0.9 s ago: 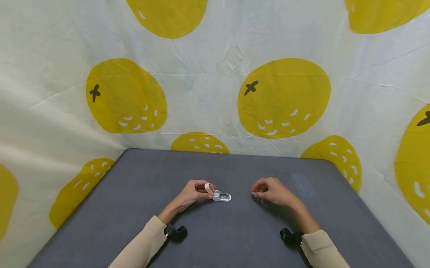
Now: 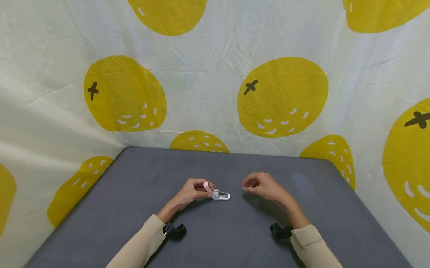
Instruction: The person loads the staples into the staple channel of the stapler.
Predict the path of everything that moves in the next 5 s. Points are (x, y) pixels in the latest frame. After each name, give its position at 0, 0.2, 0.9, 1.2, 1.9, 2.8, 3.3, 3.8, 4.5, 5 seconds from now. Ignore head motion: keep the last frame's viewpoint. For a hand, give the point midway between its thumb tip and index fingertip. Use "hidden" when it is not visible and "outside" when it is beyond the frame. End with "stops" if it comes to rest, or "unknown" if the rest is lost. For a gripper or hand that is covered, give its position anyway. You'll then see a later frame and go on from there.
strip of silver staples: (244, 188) (240, 187) (229, 185) (225, 185) (219, 186) (220, 190) (220, 191) (221, 192) (222, 194) hidden
right hand: (249, 190) (245, 189) (232, 186) (227, 186) (223, 187) (224, 191) (225, 192) stops

